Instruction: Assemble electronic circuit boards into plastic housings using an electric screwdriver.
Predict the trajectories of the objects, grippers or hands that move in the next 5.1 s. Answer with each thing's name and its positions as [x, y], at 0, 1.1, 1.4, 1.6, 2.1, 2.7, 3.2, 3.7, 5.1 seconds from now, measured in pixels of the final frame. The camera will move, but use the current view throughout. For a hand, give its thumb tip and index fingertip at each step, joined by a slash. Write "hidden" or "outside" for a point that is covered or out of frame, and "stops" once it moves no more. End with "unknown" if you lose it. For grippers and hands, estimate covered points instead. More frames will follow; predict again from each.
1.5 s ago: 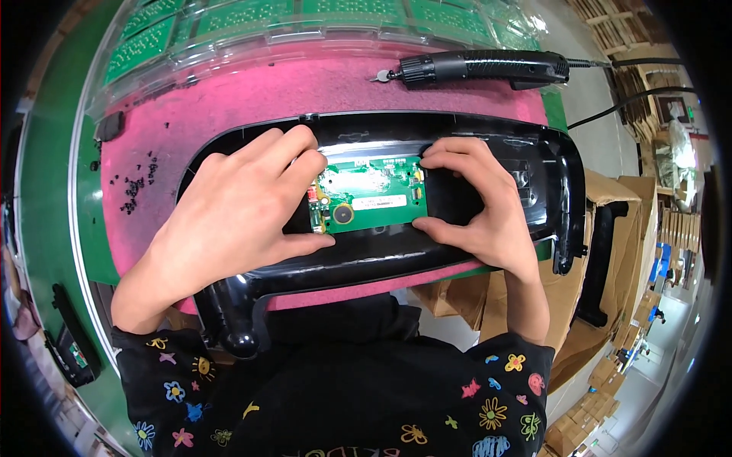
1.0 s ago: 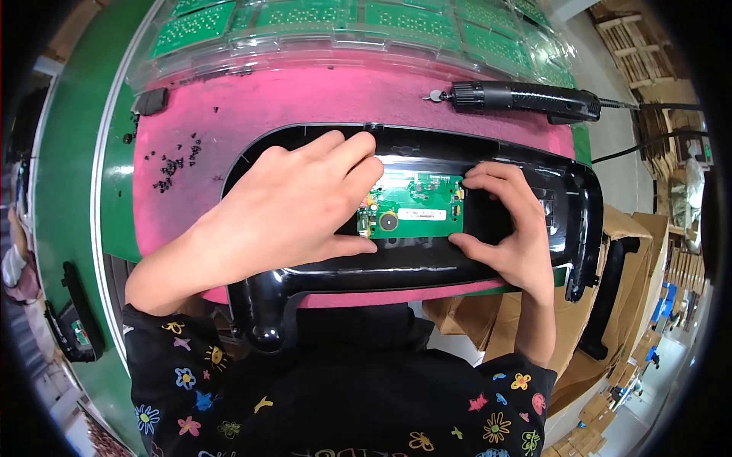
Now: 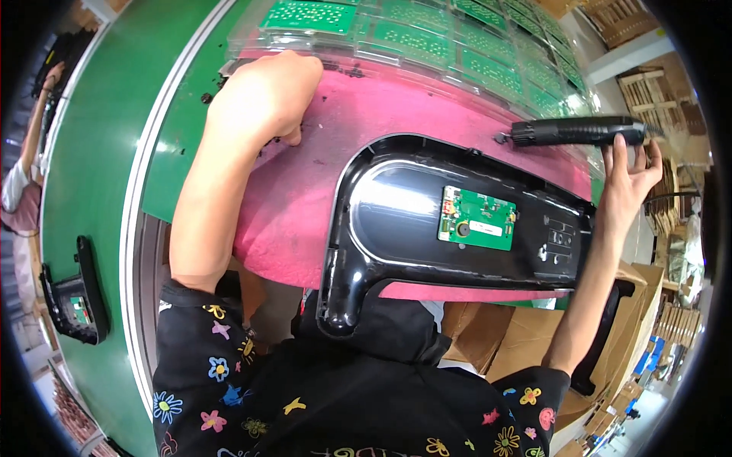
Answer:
black plastic housing: [469, 223] [469, 223] [469, 223] [469, 223] [469, 223] [469, 223] [469, 223] [469, 223] [472, 244]
black electric screwdriver: [578, 131] [625, 270] [630, 307] [627, 308] [626, 315] [619, 244] [613, 230] [609, 269] [587, 212]
left hand: [281, 142]/[287, 104] [495, 214]/[500, 199] [502, 208]/[507, 203] [496, 184]/[503, 172] [485, 209]/[497, 197] [465, 215]/[465, 204] [451, 232]/[455, 212] [458, 228]/[457, 210] [457, 178]/[456, 166]
right hand: [617, 137]/[641, 138] [688, 312]/[704, 239] unknown

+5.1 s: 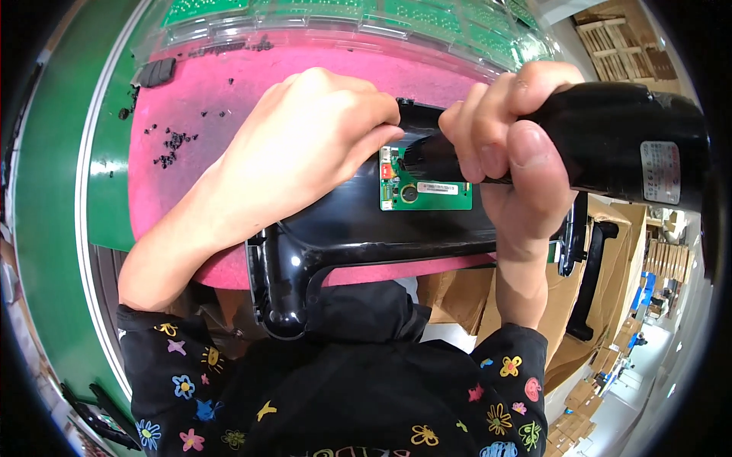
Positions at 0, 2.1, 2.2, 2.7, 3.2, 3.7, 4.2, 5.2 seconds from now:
green circuit board: [426, 185] [423, 176] [422, 174] [424, 176] [426, 177] [413, 173] [421, 174] [425, 183]
black electric screwdriver: [549, 143] [557, 208] [555, 207] [546, 233] [545, 236] [544, 216] [543, 230] [588, 251]
left hand: [385, 133]/[381, 120] [406, 114]/[376, 119] [409, 115]/[382, 118] [391, 132]/[389, 118] [394, 127]/[378, 122] [384, 153]/[380, 137] [379, 173]/[379, 153] [400, 218]/[425, 172]
right hand: [508, 127]/[509, 78] [588, 227]/[580, 159] [563, 229]/[562, 158] [533, 298]/[565, 202] [527, 311]/[565, 215] [487, 288]/[507, 183] [530, 287]/[551, 195] [640, 309]/[662, 239]

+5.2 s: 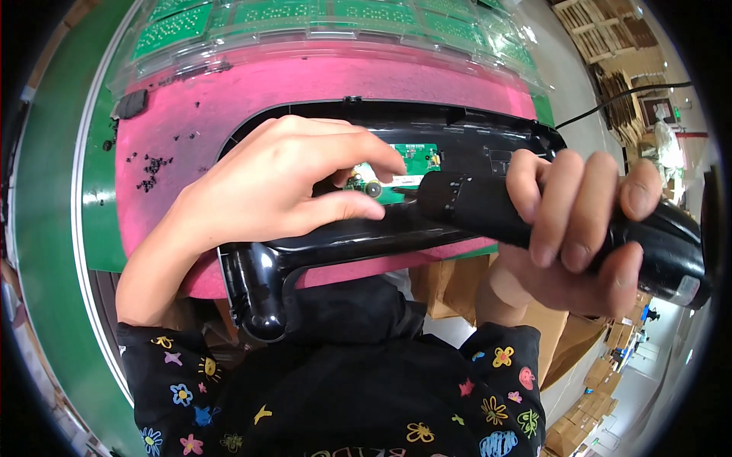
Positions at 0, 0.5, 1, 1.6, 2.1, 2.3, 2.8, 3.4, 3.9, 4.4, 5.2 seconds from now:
black plastic housing: [400, 200] [400, 200] [400, 200] [400, 200] [400, 193] [432, 198] outside [44, 251] [47, 317] stops
green circuit board: [398, 171] [398, 171] [398, 171] [398, 171] [392, 181] [381, 192] [97, 175] [43, 278] [51, 329] stops
black electric screwdriver: [555, 223] [565, 185] [555, 179] [558, 166] [481, 67] stops
black plastic housing: hidden hidden hidden hidden hidden hidden [542, 236] [564, 270] [579, 286] [631, 334] [385, 188]
left hand: [362, 215]/[380, 166] [330, 213]/[366, 148] [325, 216]/[362, 153] [344, 206]/[362, 147] [311, 124]/[298, 108] [305, 142]/[280, 130] [58, 222]/[67, 248] [36, 297]/[38, 280] [83, 268]/[71, 254] [466, 352]/[544, 330] [232, 281]/[203, 198]
right hand: [625, 282]/[640, 195] [577, 176]/[577, 124] [560, 186]/[557, 129] [569, 176]/[540, 121] [555, 107]/[534, 112] [617, 179]/[597, 226] [533, 264]/[542, 263] [497, 255]/[504, 245] [592, 298]/[593, 288] unknown

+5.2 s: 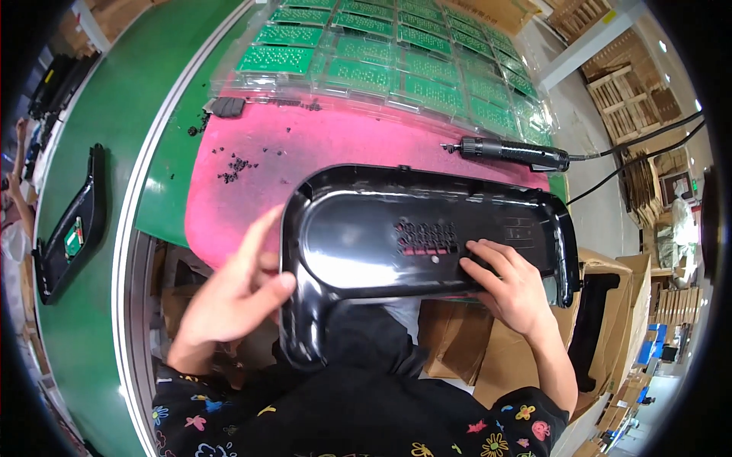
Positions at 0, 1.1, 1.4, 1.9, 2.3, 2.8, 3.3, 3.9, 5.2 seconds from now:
black plastic housing: [429, 240] [407, 230] stops
green circuit board: hidden [431, 69] [440, 154] [438, 202] [405, 264] [411, 224] [404, 220] [404, 219] [397, 201]
left hand: [297, 280]/[289, 208] [363, 129]/[383, 76] [368, 159]/[407, 100] [372, 208]/[405, 141] [351, 271]/[387, 224] [351, 240]/[380, 192] [344, 237]/[368, 190] [346, 237]/[364, 190] [267, 157]/[274, 136]
right hand: [480, 292]/[469, 262] [451, 90]/[440, 57] [487, 158]/[459, 129] [487, 220]/[501, 189] [440, 313]/[453, 258] [446, 257]/[456, 211] [441, 248]/[449, 203] [442, 252]/[447, 205] [565, 148]/[590, 139]

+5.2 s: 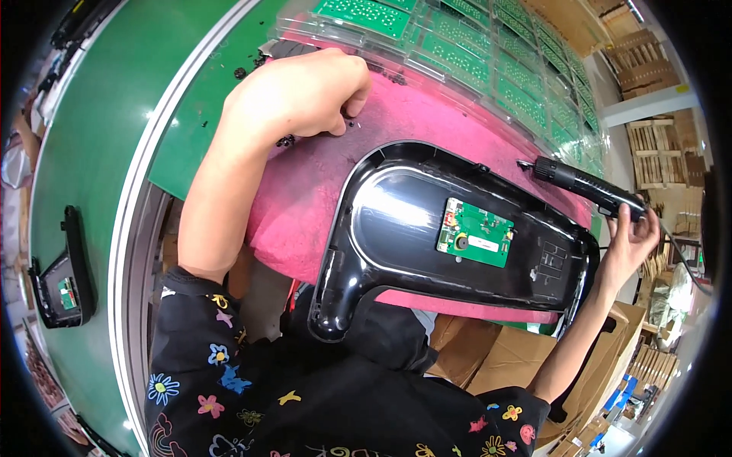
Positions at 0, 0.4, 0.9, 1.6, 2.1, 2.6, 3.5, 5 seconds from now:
black electric screwdriver: [589, 189] [590, 167] [587, 143] [604, 214] [626, 239] [622, 232] [616, 239] [599, 213]
left hand: [328, 126]/[342, 102] [340, 114]/[340, 101] [330, 102]/[336, 91] [468, 181]/[483, 169] [479, 201]/[495, 187] [482, 194]/[489, 185] [472, 184]/[484, 172] [434, 208]/[436, 199]
right hand: [626, 206]/[645, 205] [619, 171]/[637, 152] [603, 147]/[602, 118] [669, 253]/[663, 192] [680, 304]/[687, 247] [669, 312]/[682, 250] [643, 301]/[662, 228] [606, 199]/[598, 160]

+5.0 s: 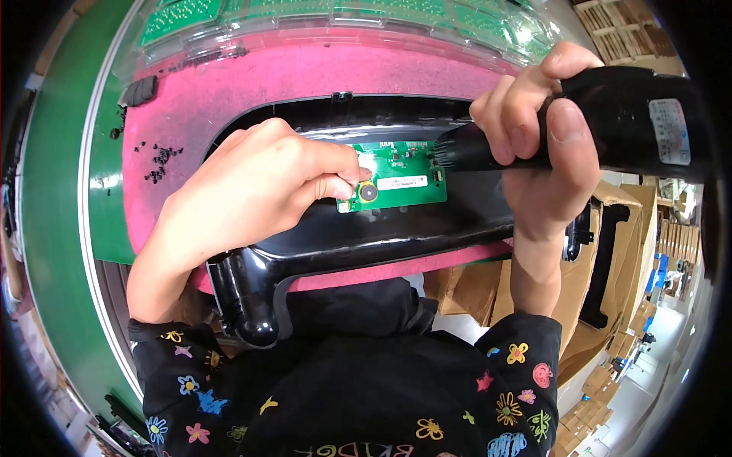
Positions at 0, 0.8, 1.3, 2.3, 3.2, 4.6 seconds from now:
black electric screwdriver: [566, 131] [559, 260] [524, 139] [507, 116] [496, 237] [551, 284]
black plastic housing: [395, 197] [395, 197] [390, 202] [390, 194] [380, 205] [381, 210]
green circuit board: [392, 176] [392, 176] [393, 179] [392, 175] [375, 174] [385, 178]
left hand: [338, 185]/[335, 174] [368, 203]/[373, 188] [343, 104]/[311, 109] [333, 153]/[328, 136] [351, 133]/[323, 130] [355, 199]/[359, 176]
right hand: [573, 110]/[539, 45] [648, 397]/[700, 280] [560, 130]/[516, 37] [549, 104]/outside [510, 293]/[494, 128] unknown

